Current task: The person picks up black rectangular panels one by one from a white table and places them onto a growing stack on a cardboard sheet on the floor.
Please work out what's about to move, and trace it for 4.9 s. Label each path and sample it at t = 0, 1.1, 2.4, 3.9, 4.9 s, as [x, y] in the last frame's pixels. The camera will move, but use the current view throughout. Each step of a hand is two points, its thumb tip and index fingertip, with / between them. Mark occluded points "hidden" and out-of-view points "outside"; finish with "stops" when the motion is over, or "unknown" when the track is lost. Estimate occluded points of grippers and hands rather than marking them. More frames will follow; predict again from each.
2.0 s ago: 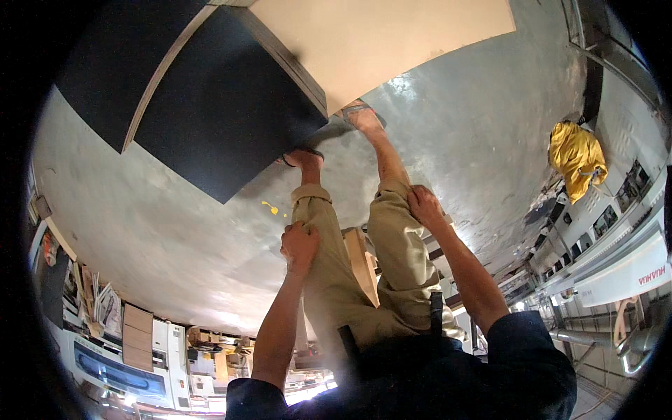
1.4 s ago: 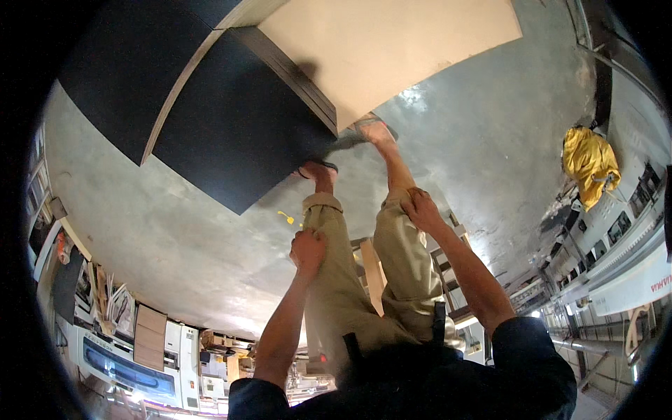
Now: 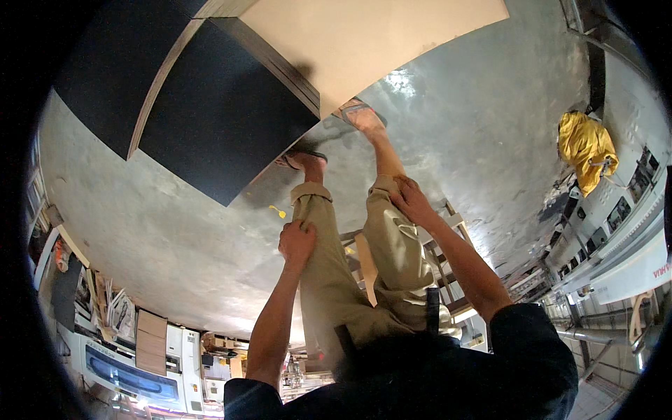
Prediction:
left hand: [312, 227]/[302, 224] [319, 219]/[309, 216] [283, 195]/[278, 190] [329, 181]/[320, 177] unknown
right hand: [392, 193]/[398, 176] [397, 164]/[403, 155] [374, 191]/[381, 185] [445, 237]/[438, 233] [637, 178]/[633, 173]

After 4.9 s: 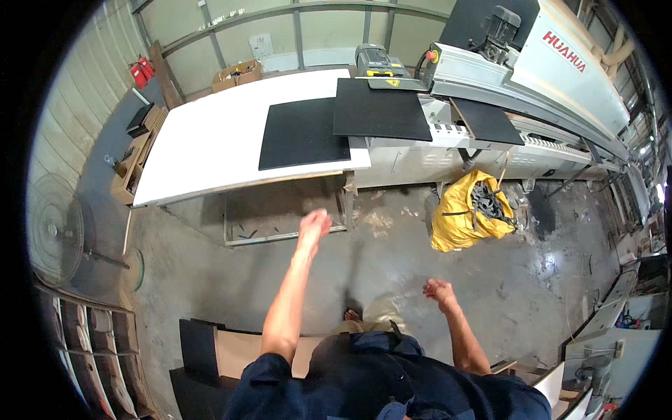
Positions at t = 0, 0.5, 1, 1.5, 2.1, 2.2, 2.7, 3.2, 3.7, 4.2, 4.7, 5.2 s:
black rectangular panel: [380, 109] [380, 109] [317, 107] [275, 100] [275, 100] [275, 100] hidden hidden hidden hidden hidden hidden
black rectangular panel: [487, 122] [487, 122] [487, 122] [410, 135] [366, 138] [348, 139] [312, 142] stops
left hand: [323, 213]/[326, 213] [334, 138]/[334, 138] [267, 166]/[266, 166] [293, 146]/[292, 143] [315, 138]/[313, 136] [296, 143]/[294, 141] [266, 160]/[259, 159] [269, 158]/[267, 163] [266, 154]/[255, 149] [296, 110]/[290, 108] [305, 95]/[302, 95] [305, 84]/[308, 88]
right hand: [429, 280]/[426, 284] [423, 153]/[411, 155] [356, 151]/[351, 161] [404, 143]/[397, 147] [397, 147]/[402, 149] [386, 149]/[391, 148] [354, 155]/[362, 151] [350, 157]/[356, 159] [334, 148]/[342, 140] [261, 154]/[268, 143] [274, 132]/[283, 122] [270, 137]/[276, 122]

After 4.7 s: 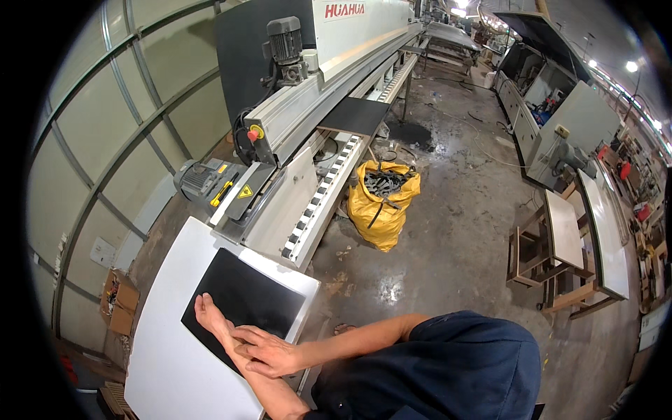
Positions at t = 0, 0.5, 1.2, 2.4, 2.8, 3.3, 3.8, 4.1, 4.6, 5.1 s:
black rectangular panel: [355, 115] [355, 115] [355, 115] [261, 241] [246, 291] [245, 311] stops
left hand: [205, 295]/[199, 295] [196, 290]/[201, 288] [113, 330]/[107, 314] [266, 277]/[258, 275] [240, 344]/[230, 347] [250, 391]/[253, 389] [325, 355]/[318, 360] [333, 353]/[331, 359] [336, 353]/[335, 357] [342, 347]/[338, 353]
right hand: [252, 368]/[243, 352] [256, 375]/[240, 360] [270, 400]/[245, 386] [318, 267]/[316, 269] [312, 262]/[309, 256] [292, 269]/[289, 263] [297, 275]/[290, 272] stops

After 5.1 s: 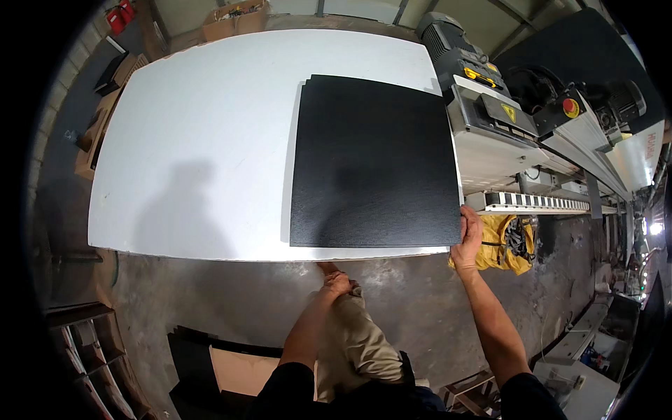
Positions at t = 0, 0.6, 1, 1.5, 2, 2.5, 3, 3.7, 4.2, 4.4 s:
black rectangular panel: [593, 196] [593, 196] [593, 196] [593, 196] [593, 196] [593, 196] [593, 196] [479, 163] [470, 172] [431, 180]
left hand: [357, 282]/[345, 280] [353, 284]/[346, 282] [353, 285]/[348, 285] [355, 286]/[346, 283] [358, 298]/[352, 291] [357, 295]/[352, 293] [356, 299]/[351, 298] [356, 302]/[350, 300] [355, 288]/[349, 290] [357, 290]/[350, 291]
right hand: [464, 218]/[464, 208] [464, 218]/[464, 208] [465, 219]/[466, 209] [466, 220]/[465, 210] [465, 220]/[466, 210] [465, 221]/[466, 210] [463, 220]/[466, 211] [488, 228]/[486, 219] [492, 227]/[488, 225] [464, 245]/[460, 241]

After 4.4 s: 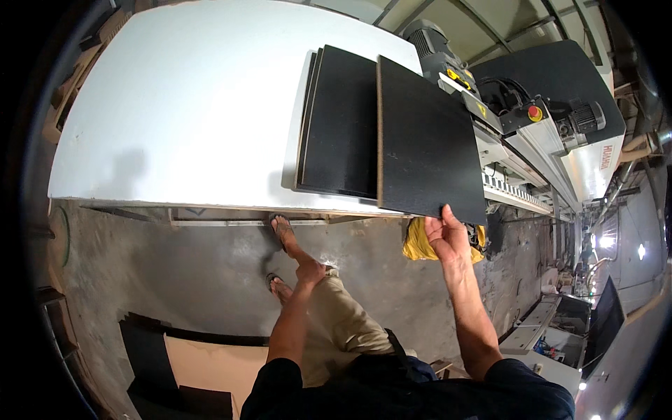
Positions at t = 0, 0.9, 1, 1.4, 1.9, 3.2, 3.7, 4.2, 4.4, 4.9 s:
black rectangular panel: [428, 145] [386, 117] [415, 110] [506, 106] hidden hidden hidden hidden hidden hidden
stack of black panels: hidden hidden hidden hidden [375, 132] [362, 200] [396, 88] [424, 81] [425, 80] [388, 74]
left hand: [325, 266]/[317, 268] [325, 285]/[321, 285] [318, 288]/[316, 286] [277, 176]/[257, 167] [314, 140]/[291, 147] [333, 149]/[308, 145] [332, 64]/[298, 26] [294, 25]/outside [290, 30]/[272, 1] [283, 27]/[250, 17]
right hand: [447, 206]/[443, 204] [422, 197]/[446, 172] [420, 194]/[446, 171] [420, 190]/[442, 175] [421, 189]/[424, 180] [420, 221]/[407, 226] [449, 157]/[431, 131] [504, 125]/[493, 102] [503, 128]/[491, 108] [482, 134]/[465, 119]

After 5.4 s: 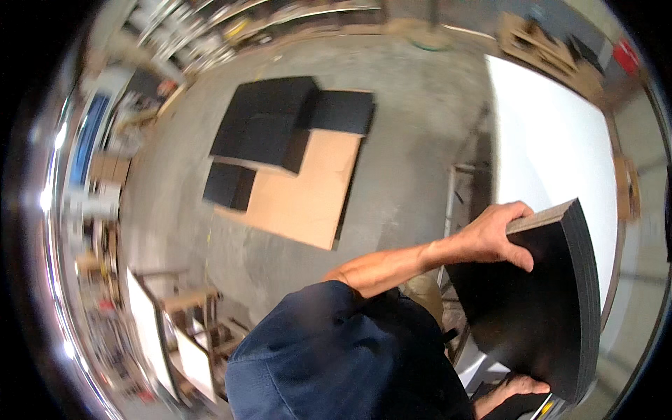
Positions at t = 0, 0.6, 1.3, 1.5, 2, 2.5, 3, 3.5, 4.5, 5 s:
stack of black panels: [530, 299] [262, 268] [216, 225] [220, 211] [225, 197] [231, 189] [229, 182] stops
left hand: [528, 269]/[529, 224] [208, 290]/[209, 281] [188, 241]/[200, 247] [197, 228]/[210, 236] [212, 216]/[221, 219] [210, 208]/[217, 211] [208, 194]/[212, 197] [210, 192]/[215, 197] [231, 215]/[237, 218] [226, 212]/[229, 217]
right hand: [541, 389]/[557, 364] [300, 252]/[309, 231] [198, 191]/[214, 192] [201, 182]/[216, 181] [214, 172]/[225, 170] [243, 173]/[252, 177] [250, 162]/[255, 165] [249, 159]/[255, 163] [250, 245]/[255, 249] [255, 244]/[259, 246]

